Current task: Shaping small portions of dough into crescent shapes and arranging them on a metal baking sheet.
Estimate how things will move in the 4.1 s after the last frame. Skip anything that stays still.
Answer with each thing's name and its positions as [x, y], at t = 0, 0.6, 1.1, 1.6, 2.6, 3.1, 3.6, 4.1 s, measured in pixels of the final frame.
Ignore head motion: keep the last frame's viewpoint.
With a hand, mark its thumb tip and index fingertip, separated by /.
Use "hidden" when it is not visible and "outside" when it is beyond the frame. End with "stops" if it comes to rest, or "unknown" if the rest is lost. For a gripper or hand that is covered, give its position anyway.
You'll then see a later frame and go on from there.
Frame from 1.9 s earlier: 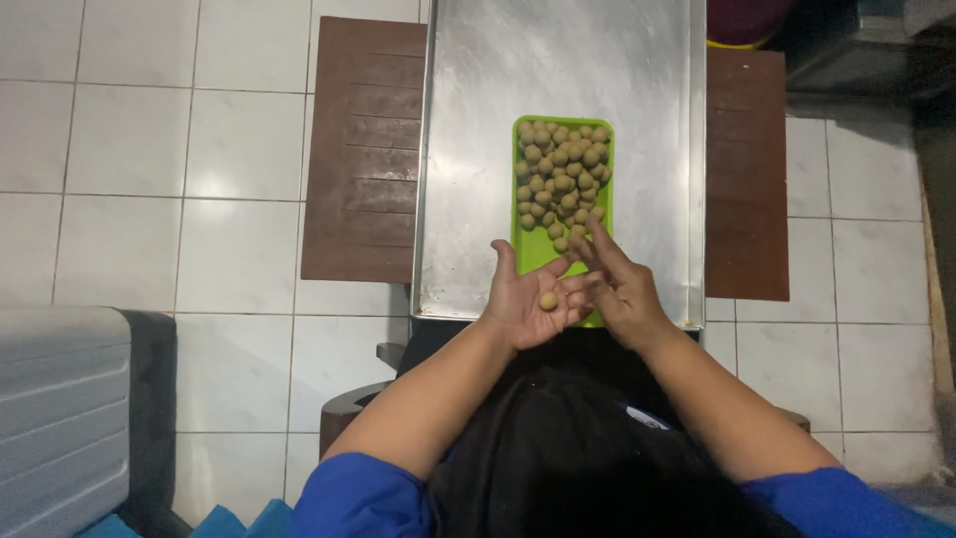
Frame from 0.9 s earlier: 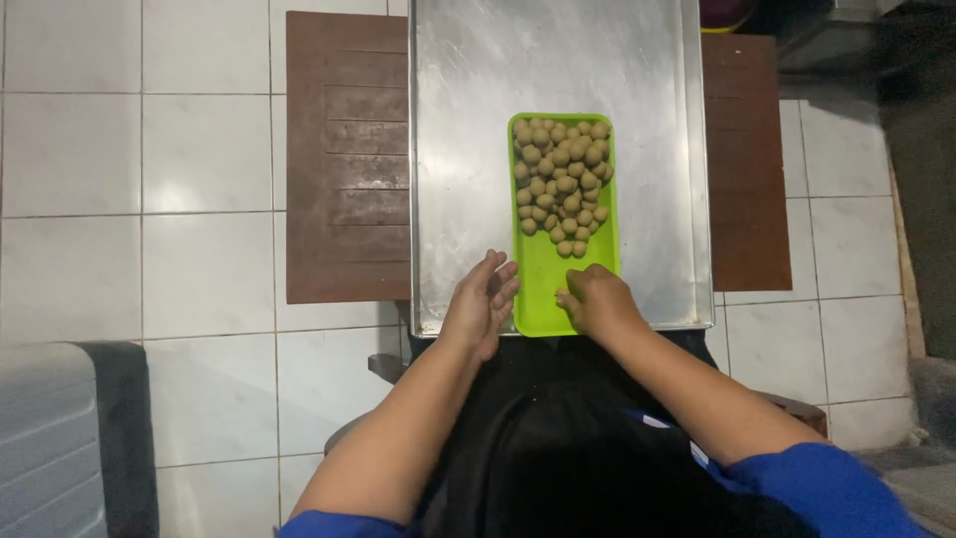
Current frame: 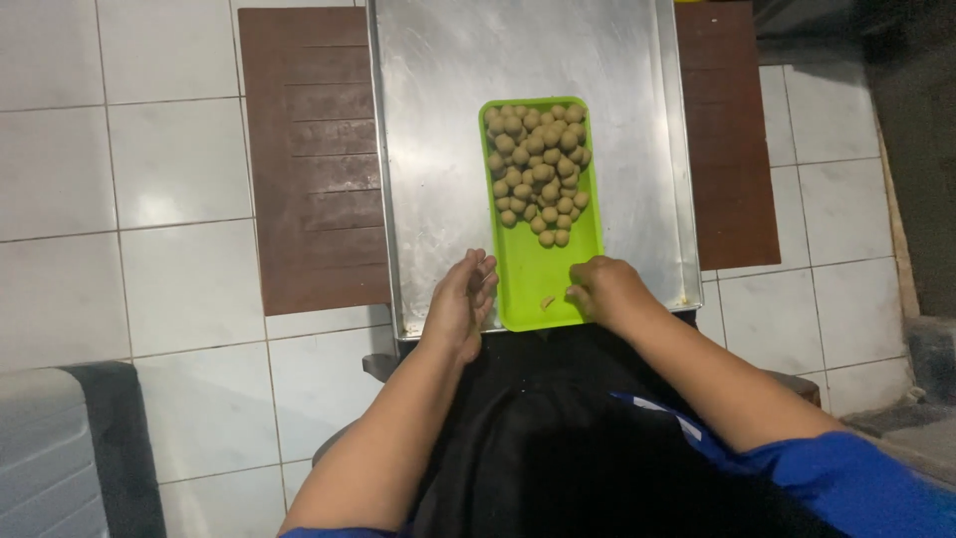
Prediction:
tan dough ball: hidden hidden hidden hidden [536, 167] [525, 271] hidden hidden
left hand: [472, 251]/[481, 254] [474, 253]/[482, 256] [470, 251]/[480, 254] [468, 249]/[480, 254] [468, 249]/[481, 253] [481, 243]/[496, 242] [533, 222]/[575, 201] [508, 226]/[599, 232]
right hand: [571, 292]/[570, 280] [543, 305]/[541, 306] [577, 249]/[576, 236] [581, 208]/[574, 201] [538, 187]/[537, 171] [520, 287]/[515, 255] [544, 314]/[538, 228] [545, 321]/[567, 217]

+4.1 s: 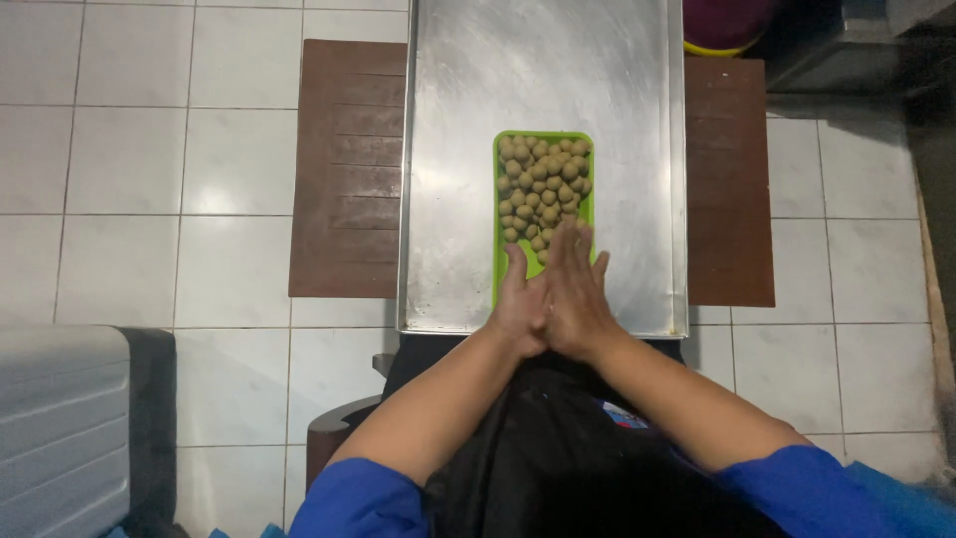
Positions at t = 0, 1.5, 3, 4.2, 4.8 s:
left hand: [504, 236]/[586, 250] [530, 257]/[549, 258] [513, 249]/[598, 265] [475, 239]/[498, 232] [471, 245]/[550, 251]
right hand: [526, 323]/[559, 234] [539, 309]/[530, 308] [523, 323]/[548, 225] [538, 307]/[537, 299] [499, 381]/[490, 278]

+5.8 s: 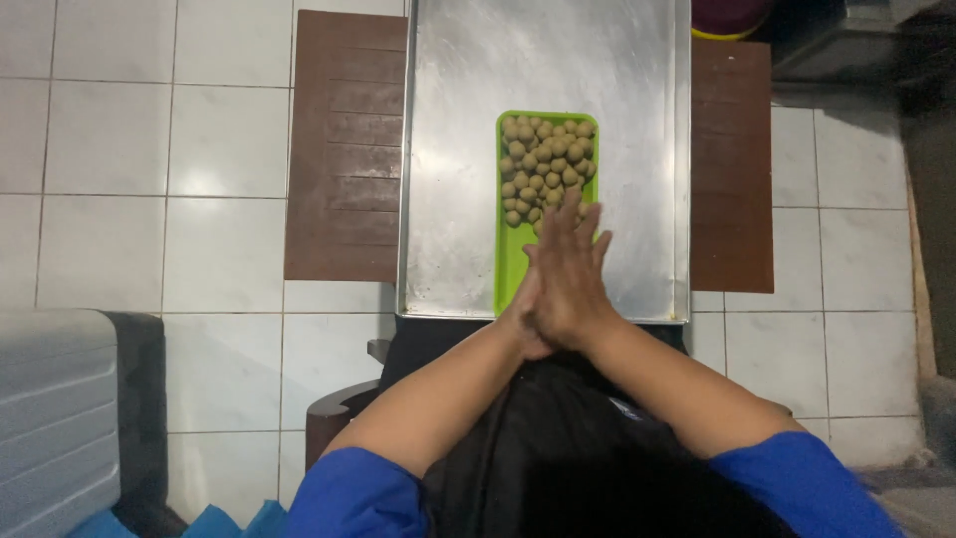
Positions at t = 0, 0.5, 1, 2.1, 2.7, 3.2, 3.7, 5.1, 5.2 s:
left hand: [502, 240]/[592, 257] [425, 278]/[512, 210] [493, 238]/[588, 247] [480, 238]/[578, 252] [483, 253]/[532, 267] [456, 228]/[467, 229] [449, 226]/[466, 234] stops
right hand: [507, 300]/[548, 210] [497, 386]/[492, 298] [524, 294]/[556, 217] [510, 315]/[524, 243] [522, 305]/[515, 276] [567, 195]/[585, 195] [546, 306]/[554, 281] [540, 267]/[543, 256] [541, 278]/[541, 265]

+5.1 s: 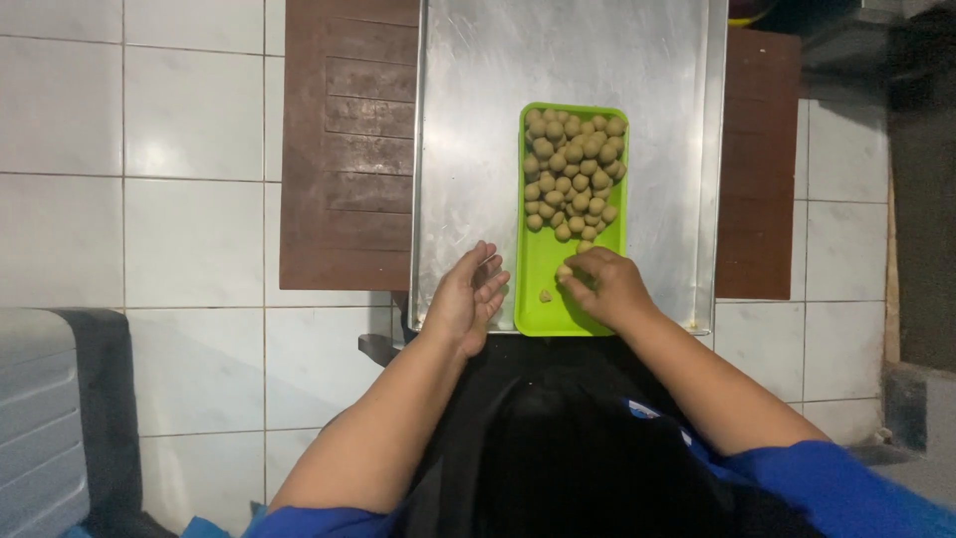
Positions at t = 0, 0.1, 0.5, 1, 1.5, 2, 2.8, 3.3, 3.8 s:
tan dough ball: hidden hidden hidden hidden hidden hidden [566, 214] [569, 274] [573, 254]
right hand: [565, 275]/[566, 263] [564, 287]/[564, 273] [563, 293]/[559, 277] [596, 208]/[595, 189] [566, 213]/[560, 213] [570, 177]/[568, 171] [566, 227]/[563, 198] [583, 284]/[580, 260] [577, 262]/[571, 245]

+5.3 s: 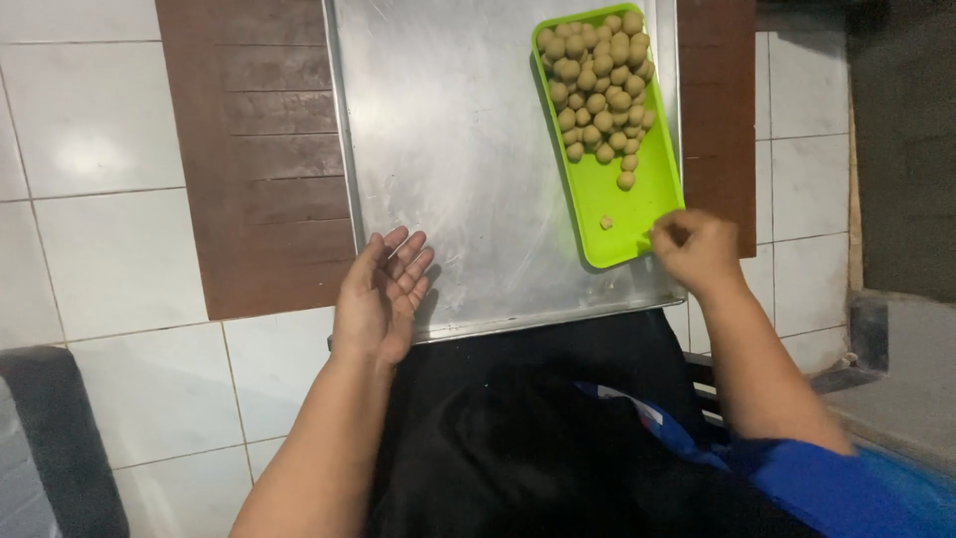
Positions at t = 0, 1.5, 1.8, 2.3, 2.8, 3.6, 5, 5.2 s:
left hand: [376, 237]/[406, 230] [353, 234]/[381, 219] [349, 234]/[379, 220] [348, 236]/[375, 220] [322, 246]/[333, 224] [314, 245]/[325, 222] [319, 243]/[334, 222] [320, 243]/[335, 222]
right hand: [654, 231]/[658, 226] [482, 282]/[462, 271] [484, 294]/[474, 277] [475, 293]/[471, 291] [428, 177]/[421, 171] [388, 332]/[396, 333] [506, 251]/[504, 252] [471, 304]/[469, 304]

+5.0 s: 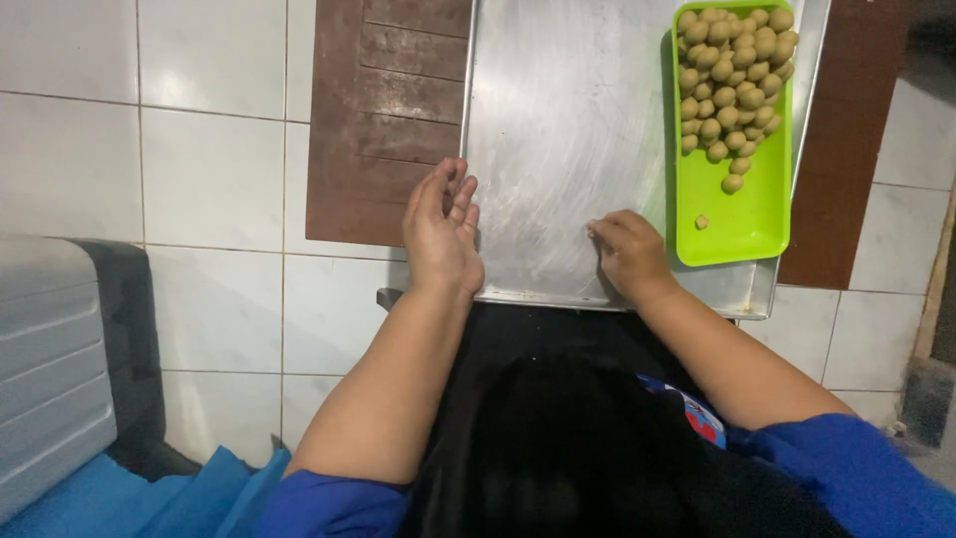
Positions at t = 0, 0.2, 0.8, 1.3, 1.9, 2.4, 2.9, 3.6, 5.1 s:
left hand: [438, 176]/[452, 160] [439, 176]/[453, 160] [443, 175]/[458, 161] [499, 183]/[517, 182] [476, 173]/[492, 168] [459, 173]/[473, 162] [461, 173]/[474, 161] [457, 174]/[473, 163] [468, 176]/[482, 165]
right hand: [592, 229]/[590, 230] [549, 274]/[547, 274] [557, 291]/[559, 289] [710, 216]/[711, 202] [727, 193]/[732, 184] [614, 254]/[614, 250] [622, 239]/[623, 238] [704, 204]/[696, 179] [603, 210]/[572, 191]

